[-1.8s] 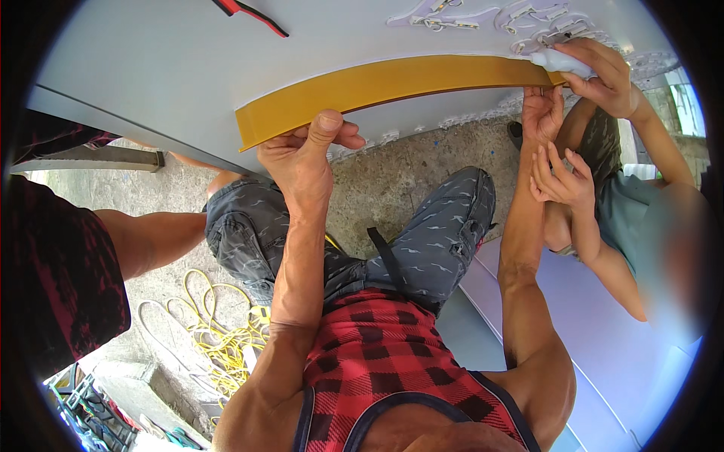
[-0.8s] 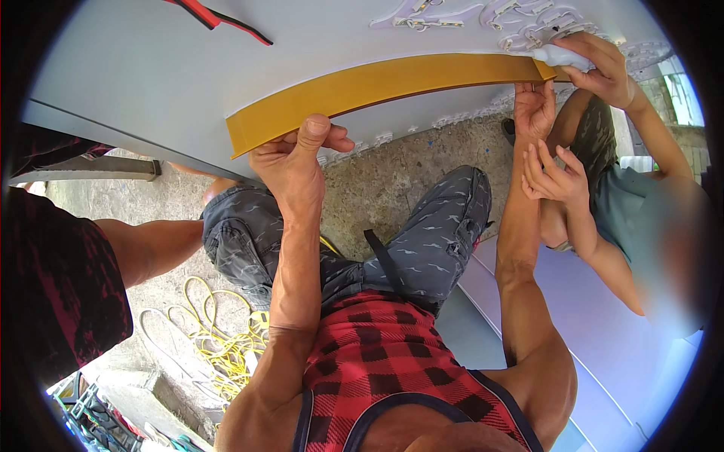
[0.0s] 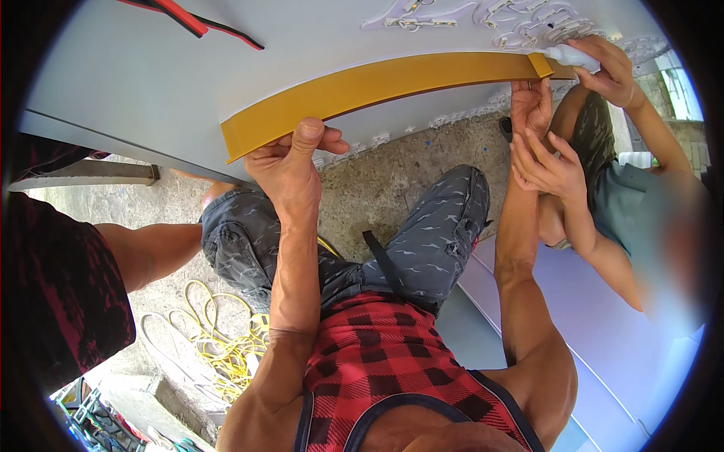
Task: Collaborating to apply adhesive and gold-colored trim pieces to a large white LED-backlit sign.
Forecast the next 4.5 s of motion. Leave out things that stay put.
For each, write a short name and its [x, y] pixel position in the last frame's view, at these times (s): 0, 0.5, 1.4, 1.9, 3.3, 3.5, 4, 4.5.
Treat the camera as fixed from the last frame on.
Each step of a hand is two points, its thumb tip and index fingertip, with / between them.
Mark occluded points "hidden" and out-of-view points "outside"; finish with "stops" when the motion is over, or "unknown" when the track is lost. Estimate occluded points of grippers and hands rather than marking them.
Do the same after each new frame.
right hand: [549, 82]/[539, 63] [543, 94]/[517, 80] [541, 93]/[511, 81] [539, 93]/[506, 81] [539, 98]/[509, 87] [527, 100]/[502, 85] [530, 94]/[504, 79] [540, 92]/[512, 79]

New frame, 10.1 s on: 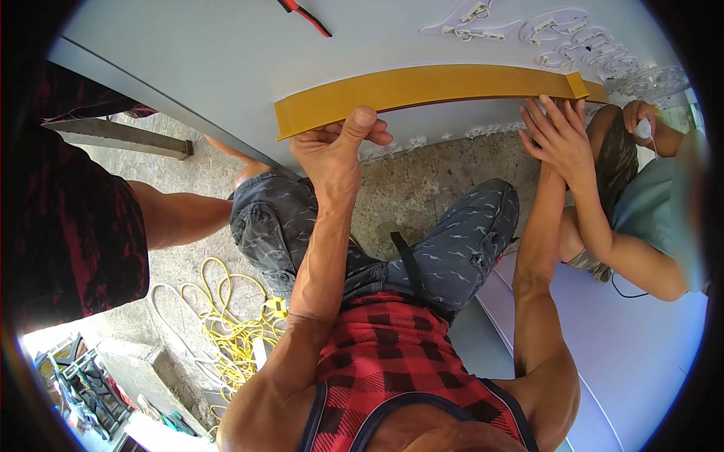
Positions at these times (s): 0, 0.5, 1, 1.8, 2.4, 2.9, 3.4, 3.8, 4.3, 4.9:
long gold trim strip: [441, 84] [446, 85] [447, 83] [449, 82] [442, 80] [441, 81] [443, 76] [448, 67] stops
left hand: [368, 108]/[363, 102] [369, 122]/[358, 107] [339, 169]/[334, 159] [318, 125]/[306, 118] [307, 122]/[297, 115] [310, 127]/[289, 114] [293, 129]/[285, 119] [186, 163]/[188, 147] [191, 141]/[209, 106] [186, 126]/[192, 108]
right hand: [570, 119]/[549, 98] [576, 115]/[551, 96] [576, 116]/[553, 97] [578, 112]/[554, 96] [579, 106]/[560, 89] [467, 115]/[426, 128] [441, 89]/[397, 100] [444, 91]/[395, 104] [587, 105]/[570, 97] [587, 111]/[566, 94]

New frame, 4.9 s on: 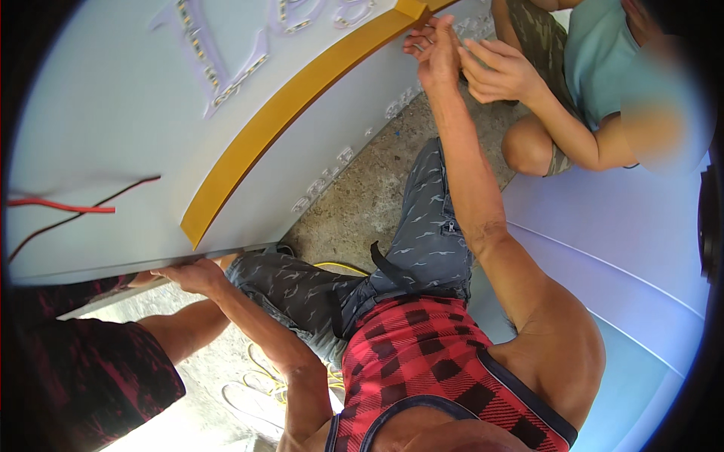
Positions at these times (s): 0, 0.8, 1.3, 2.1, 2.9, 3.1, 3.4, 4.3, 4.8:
left hand: [151, 270]/[152, 251] [149, 262]/[152, 244] [151, 259]/[151, 246] [167, 261]/[168, 239] [201, 257]/[203, 243] [202, 254]/[204, 239] [209, 249]/[209, 237] [212, 247]/[214, 237] [213, 246]/[215, 237]
right hand: [451, 20]/[423, 21] [437, 14]/[422, 19] [413, 69]/[401, 77] [432, 137]/[430, 135] [428, 142]/[437, 139] [429, 141]/[438, 139] [430, 141]/[437, 138] [433, 138]/[435, 138] [436, 135]/[433, 135]

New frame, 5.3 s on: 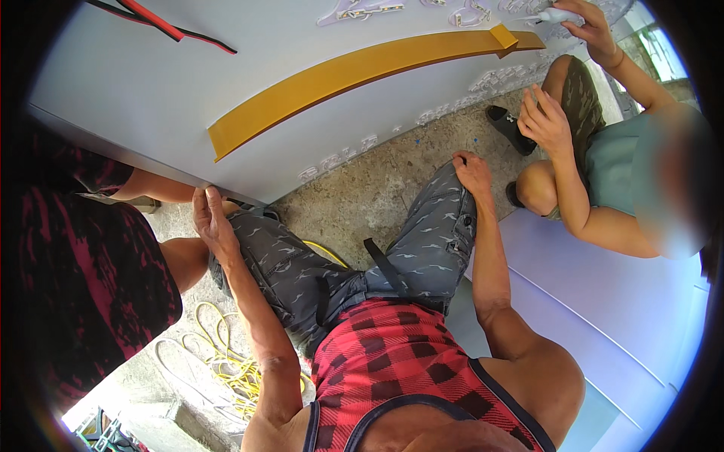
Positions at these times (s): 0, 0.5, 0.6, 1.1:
left hand: [209, 190]/[210, 178] [204, 195]/[208, 186] [217, 195]/[214, 189] [256, 247]/[238, 227]
right hand: [457, 159]/[456, 155] [448, 166]/[452, 163] [449, 170]/[453, 167] [443, 198]/[452, 187]

